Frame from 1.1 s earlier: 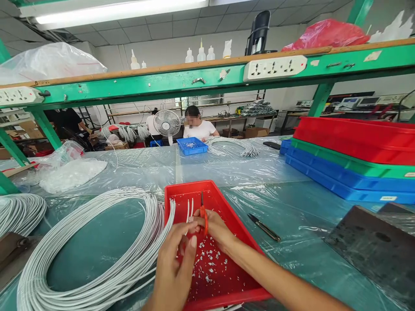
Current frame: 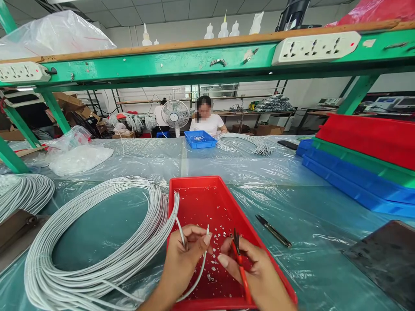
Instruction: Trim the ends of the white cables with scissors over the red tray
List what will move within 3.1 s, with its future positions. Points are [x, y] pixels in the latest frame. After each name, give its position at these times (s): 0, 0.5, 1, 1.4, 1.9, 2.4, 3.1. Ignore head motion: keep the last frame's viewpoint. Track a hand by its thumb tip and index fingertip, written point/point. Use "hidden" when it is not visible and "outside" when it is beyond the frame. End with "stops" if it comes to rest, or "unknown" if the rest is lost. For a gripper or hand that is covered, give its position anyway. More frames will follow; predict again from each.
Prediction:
orange-handled scissors: [239, 257] [245, 260] [243, 263] [243, 264] [243, 262] [241, 262] [246, 241]
pair of white cables: [200, 255] [204, 252] [206, 253] [205, 254] [206, 254] [206, 255] [206, 261]
left hand: [214, 237]/[212, 239] [217, 244]/[220, 246] [219, 249]/[220, 261] [217, 254]/[218, 259] [220, 252]/[222, 266] [216, 249]/[220, 257] [214, 243]/[215, 247]
right hand: [216, 259]/[224, 260] [224, 264]/[256, 269] [223, 264]/[255, 273] [223, 265]/[256, 276] [224, 258]/[253, 274] [222, 260]/[250, 276] [223, 237]/[228, 242]

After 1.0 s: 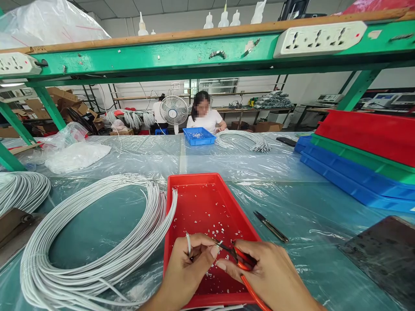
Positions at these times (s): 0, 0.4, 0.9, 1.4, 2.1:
orange-handled scissors: [241, 259] [241, 260] [241, 259] [239, 259] [244, 238]
left hand: [217, 247]/[218, 259] [215, 251]/[216, 256] [217, 249]/[220, 264] [213, 247]/[218, 254] [211, 241]/[213, 244]
right hand: [220, 261]/[253, 269] [220, 262]/[253, 272] [222, 255]/[250, 271] [220, 257]/[248, 273] [221, 234]/[226, 239]

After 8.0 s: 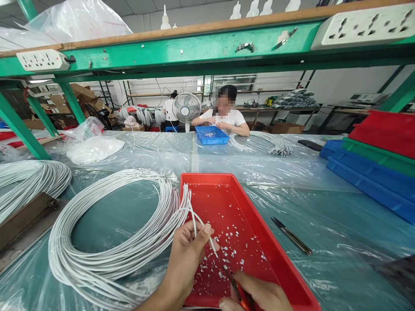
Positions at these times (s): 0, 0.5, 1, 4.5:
orange-handled scissors: hidden [238, 271] [241, 268] [278, 276]
left hand: [210, 222]/[210, 238] [215, 227]/[209, 243] [216, 229]/[209, 250] [229, 219]/[236, 221]

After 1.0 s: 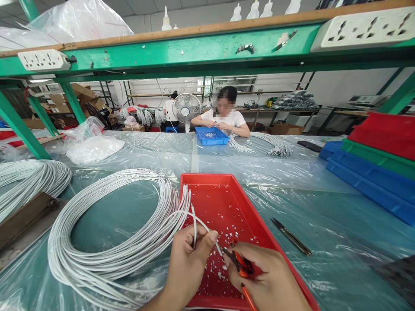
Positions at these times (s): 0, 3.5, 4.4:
orange-handled scissors: [240, 268] [277, 276] [264, 243]
white cable: hidden [224, 222] [235, 231]
left hand: [216, 229]/[209, 250] [228, 219]/[235, 221] [243, 226]/[250, 242]
right hand: [239, 273]/[248, 279] [255, 258]/[260, 268] [244, 242]/[277, 249]

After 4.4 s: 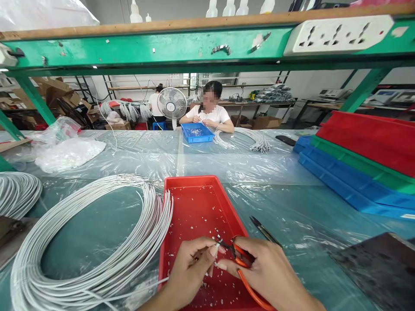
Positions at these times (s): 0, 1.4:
left hand: [218, 246]/[225, 260] [209, 252]/[217, 248]
right hand: [221, 257]/[251, 263] [219, 268]/[250, 274]

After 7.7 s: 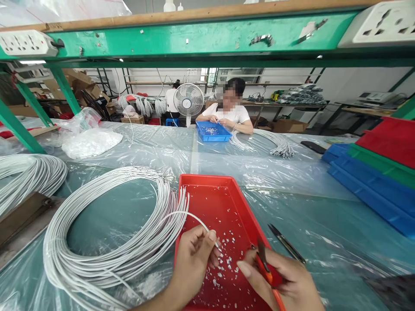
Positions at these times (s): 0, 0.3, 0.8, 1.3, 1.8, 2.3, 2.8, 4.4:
orange-handled scissors: [267, 270] [243, 270] [238, 267] [240, 255] [244, 251] [251, 262] [266, 253] [245, 285]
white cable: [202, 225] [206, 228] [208, 229] [209, 229] [209, 233] [209, 229] [210, 230] [204, 224]
left hand: [216, 230]/[216, 251] [218, 235]/[213, 257] [221, 238]/[217, 261] [225, 241]/[218, 261] [225, 241]/[226, 258] [218, 231]/[215, 247] [214, 233]/[214, 228] [209, 223]/[218, 229]
right hand: [235, 260]/[243, 272] [229, 262]/[227, 265] [239, 267]/[245, 276] [231, 266]/[238, 269] [228, 256]/[236, 263] [235, 250]/[228, 242] [236, 239]/[234, 241] [220, 284]/[226, 297]

